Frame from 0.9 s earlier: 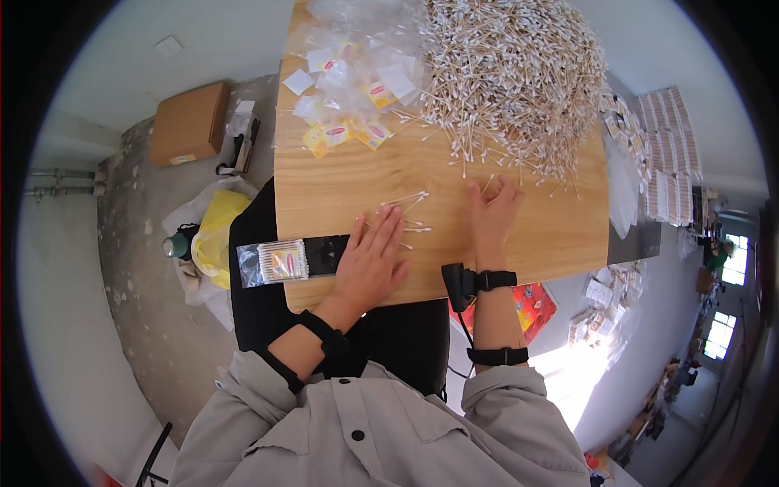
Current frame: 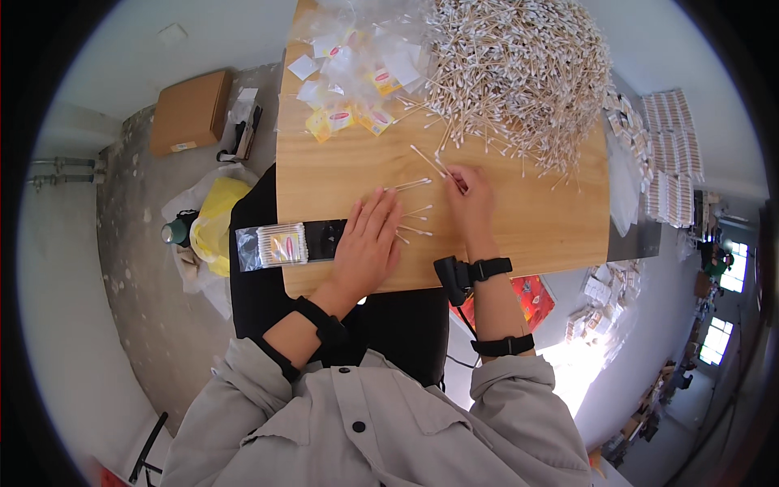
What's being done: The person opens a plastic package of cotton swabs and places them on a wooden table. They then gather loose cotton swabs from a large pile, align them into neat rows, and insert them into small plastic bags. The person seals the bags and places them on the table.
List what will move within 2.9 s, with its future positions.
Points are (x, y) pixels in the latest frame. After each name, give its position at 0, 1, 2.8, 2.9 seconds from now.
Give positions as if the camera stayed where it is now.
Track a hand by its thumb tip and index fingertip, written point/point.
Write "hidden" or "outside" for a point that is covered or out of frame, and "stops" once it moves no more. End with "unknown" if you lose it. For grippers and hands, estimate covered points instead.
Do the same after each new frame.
pair of cotton swabs: (432, 162) (403, 190) (407, 198) (407, 198)
left hand: (394, 242)/(399, 204) (399, 244)/(397, 200) (389, 251)/(366, 194) (390, 253)/(369, 195)
right hand: (447, 179)/(448, 169) (422, 188)/(416, 176) (439, 217)/(441, 205) (434, 220)/(436, 208)

